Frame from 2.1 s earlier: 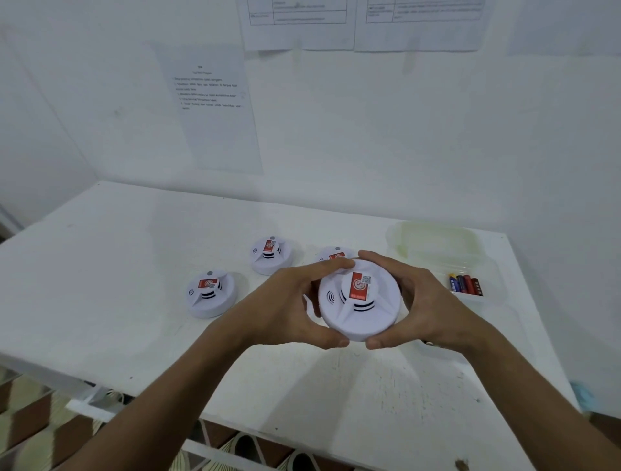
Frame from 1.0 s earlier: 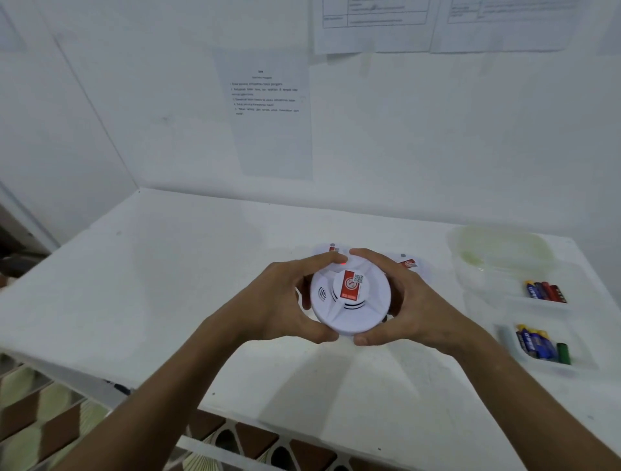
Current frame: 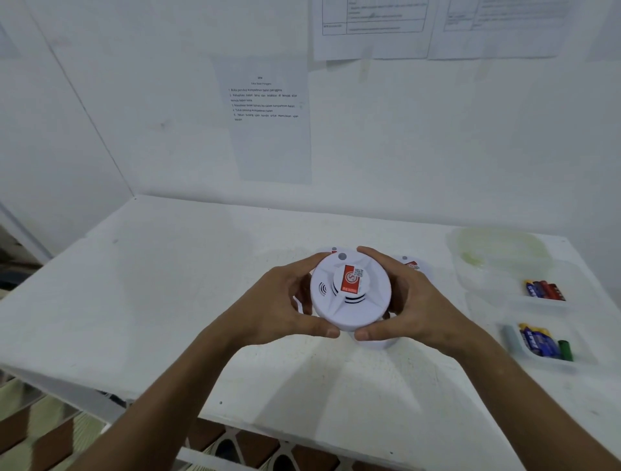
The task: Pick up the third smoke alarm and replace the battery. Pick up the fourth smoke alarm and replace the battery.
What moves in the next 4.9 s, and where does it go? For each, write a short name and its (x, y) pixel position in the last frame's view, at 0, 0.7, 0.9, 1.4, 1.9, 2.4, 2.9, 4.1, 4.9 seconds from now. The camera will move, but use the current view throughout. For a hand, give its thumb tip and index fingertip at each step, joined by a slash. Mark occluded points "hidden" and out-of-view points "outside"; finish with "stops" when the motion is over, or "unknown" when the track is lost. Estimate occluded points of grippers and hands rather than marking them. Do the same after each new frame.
white round smoke alarm: (350, 289) (334, 290) (331, 290) (316, 270) (283, 243) (268, 249) (265, 259) stops
white round smoke alarm: (331, 251) (331, 251) (331, 251) (331, 251) (331, 251) (331, 251) (331, 251) (338, 263) (526, 259)
left hand: (340, 328)/(345, 254) (326, 329)/(330, 257) (322, 329)/(327, 259) (305, 305)/(312, 248) (274, 273)/(279, 225) (261, 274)/(266, 239) (258, 278)/(260, 259) (328, 290)/(323, 265) (490, 287)/(491, 230)
right hand: (357, 334)/(350, 255) (341, 334)/(336, 258) (338, 335)/(335, 259) (322, 308)/(316, 241) (289, 273)/(284, 224) (264, 277)/(277, 239) (259, 279)/(271, 259) (333, 291)/(345, 263) (515, 299)/(513, 225)

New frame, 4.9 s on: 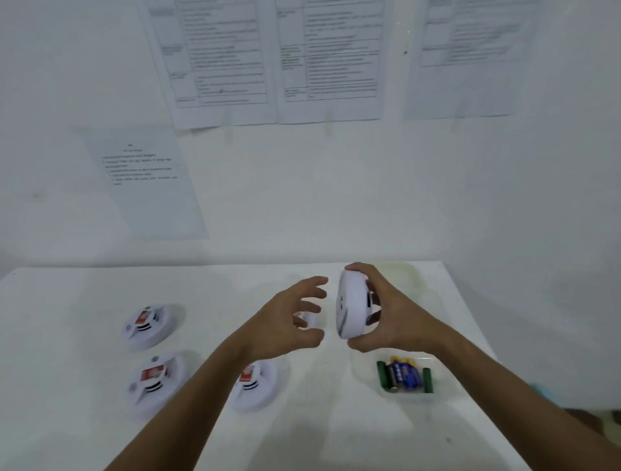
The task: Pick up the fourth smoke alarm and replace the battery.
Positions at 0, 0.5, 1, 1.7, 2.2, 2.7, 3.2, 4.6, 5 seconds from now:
white round smoke alarm: (353, 304) (425, 313) (457, 332) (443, 340) (436, 342) (433, 340) (426, 347) (435, 353) (445, 332)
white plastic mounting plate: (343, 304) (469, 311) (525, 336) (502, 345) (493, 347) (384, 325) (356, 386) hidden (415, 395)
black and silver battery: hidden hidden hidden hidden hidden (440, 341) (429, 350) (444, 361) (458, 331)
red battery: hidden hidden hidden hidden hidden (431, 339) (422, 347) (432, 357) (442, 333)
left hand: (327, 336)/(328, 278) (422, 355)/(411, 279) (455, 352)/(458, 302) (458, 364)/(435, 312) (457, 368)/(428, 316) (371, 346)/(341, 315) (354, 406)/(322, 380) (428, 366)/(428, 331) (436, 333)/(427, 320)
right hand: (351, 343)/(343, 272) (446, 361)/(427, 285) (481, 385)/(454, 303) (462, 385)/(443, 310) (454, 388)/(437, 313) (452, 390)/(433, 316) (453, 402)/(420, 319) (460, 403)/(428, 328) (464, 381)/(443, 306)

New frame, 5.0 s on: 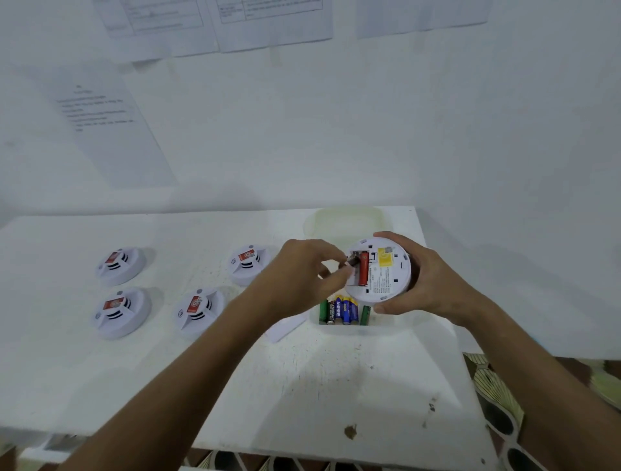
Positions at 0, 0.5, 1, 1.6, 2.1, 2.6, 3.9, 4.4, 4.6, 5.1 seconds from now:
white round smoke alarm: (377, 270) (422, 273) (421, 279) (395, 282) (387, 283) (404, 280) (438, 292) (436, 288) (432, 286) (439, 279)
black and silver battery: (350, 261) (362, 295) (374, 312) (374, 312) (374, 312) (374, 312) hidden (380, 310) (376, 310) (370, 314)
red battery: (364, 269) (410, 269) (408, 276) (383, 280) (373, 277) (379, 269) hidden hidden hidden (361, 314)
left hand: (350, 268)/(349, 256) (355, 283)/(354, 277) (356, 284)/(357, 280) (381, 289)/(387, 261) (376, 294)/(371, 263) (382, 261)/(373, 249) (381, 302)/(359, 314) (388, 304)/(369, 300) (391, 305)/(382, 297) (363, 250)/(360, 247)
right hand: (378, 313)/(370, 243) (423, 316)/(421, 245) (421, 324)/(419, 251) (397, 328)/(390, 251) (388, 329)/(381, 255) (404, 325)/(399, 253) (436, 338)/(439, 266) (431, 333)/(435, 263) (430, 329)/(431, 260) (435, 320)/(438, 253)

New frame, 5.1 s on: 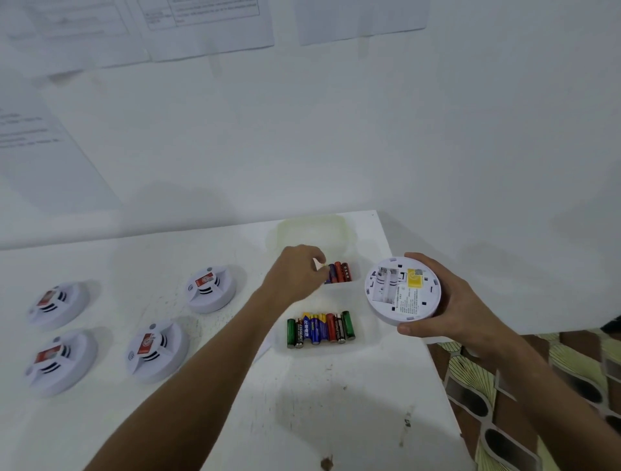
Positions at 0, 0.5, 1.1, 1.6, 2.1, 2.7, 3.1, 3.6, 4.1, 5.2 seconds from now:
white round smoke alarm: (403, 290) (397, 288) (382, 285) (378, 290) (378, 294) (395, 287) (393, 284) (384, 283) (339, 307) (289, 316)
blue and yellow battery: (325, 273) (324, 272) (335, 241) (345, 262) (357, 286) (373, 282) (373, 279) (363, 279) (315, 310) (267, 316)
dark blue and red battery: (333, 273) (333, 273) (333, 273) (333, 273) (333, 273) (333, 273) (331, 270) (333, 238) (324, 300) (275, 318)
left hand: (326, 264)/(324, 260) (332, 276)/(324, 261) (338, 244)/(336, 227) (357, 300)/(352, 292) (367, 304)/(345, 255) (327, 256)/(323, 248) (338, 275)/(329, 266) (333, 238)/(341, 226) (326, 278)/(324, 263) (260, 356)/(252, 288)
right hand: (402, 334)/(399, 264) (398, 330)/(395, 261) (381, 331)/(380, 260) (374, 332)/(373, 265) (383, 342)/(373, 267) (396, 328)/(392, 261) (394, 323)/(391, 259) (384, 326)/(381, 259) (344, 356)/(330, 276) (300, 367)/(279, 288)

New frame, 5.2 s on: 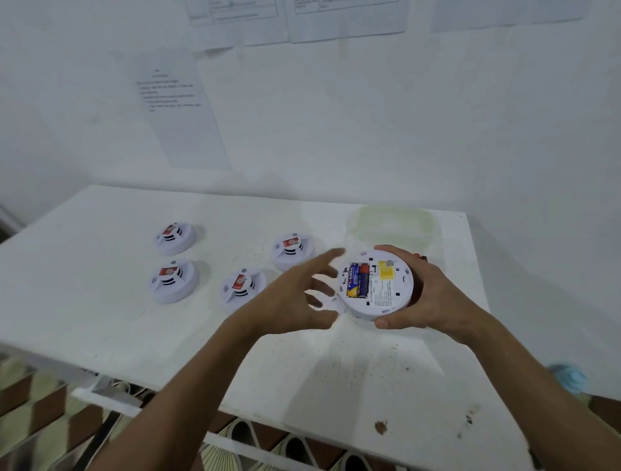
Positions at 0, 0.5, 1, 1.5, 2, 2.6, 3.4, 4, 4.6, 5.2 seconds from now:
white round smoke alarm: (376, 284) (398, 286) (388, 286) (382, 283) (384, 290) (384, 289) (372, 287) (337, 292) (267, 266) (205, 257)
white plastic mounting plate: (325, 302) (321, 306) (341, 263) (381, 275) (382, 284) (383, 284) hidden hidden hidden hidden
blue and yellow battery: (353, 280) (376, 282) (365, 284) hidden hidden hidden hidden hidden hidden hidden
dark blue and red battery: (364, 281) (387, 283) (376, 283) hidden hidden hidden hidden hidden hidden hidden
left hand: (342, 312)/(345, 251) (329, 321)/(308, 293) (351, 285)/(329, 252) (381, 296)/(374, 246) (367, 305)/(376, 262) (366, 301)/(364, 244) (365, 331)/(353, 253) (329, 331)/(319, 260) (253, 299)/(258, 238) (189, 287)/(200, 234)
right hand: (380, 330)/(369, 257) (405, 335)/(391, 260) (394, 334)/(381, 258) (386, 329)/(382, 242) (394, 333)/(374, 263) (393, 334)/(374, 260) (369, 332)/(365, 253) (346, 344)/(334, 256) (268, 311)/(269, 235) (202, 300)/(214, 230)

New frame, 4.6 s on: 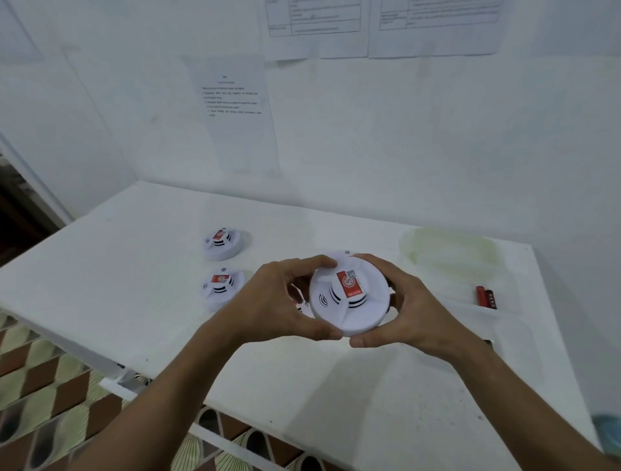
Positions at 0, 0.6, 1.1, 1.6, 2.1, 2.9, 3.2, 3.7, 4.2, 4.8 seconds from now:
white round smoke alarm: (349, 294) (279, 276) (260, 266) (253, 261) (252, 260) (251, 257) (255, 246) (267, 239) (277, 249) (279, 250)
left hand: (339, 331)/(339, 263) (263, 307)/(275, 252) (244, 293)/(259, 242) (241, 289)/(254, 235) (235, 287)/(247, 233) (237, 282)/(250, 232) (240, 270)/(254, 227) (256, 259)/(267, 223) (265, 268)/(275, 244) (263, 265)/(264, 250)
right hand: (350, 344)/(347, 259) (274, 322)/(286, 248) (255, 307)/(273, 237) (245, 303)/(266, 233) (253, 301)/(271, 236) (247, 292)/(271, 232) (254, 279)/(268, 226) (265, 266)/(279, 222) (267, 275)/(285, 248) (281, 271)/(296, 245)

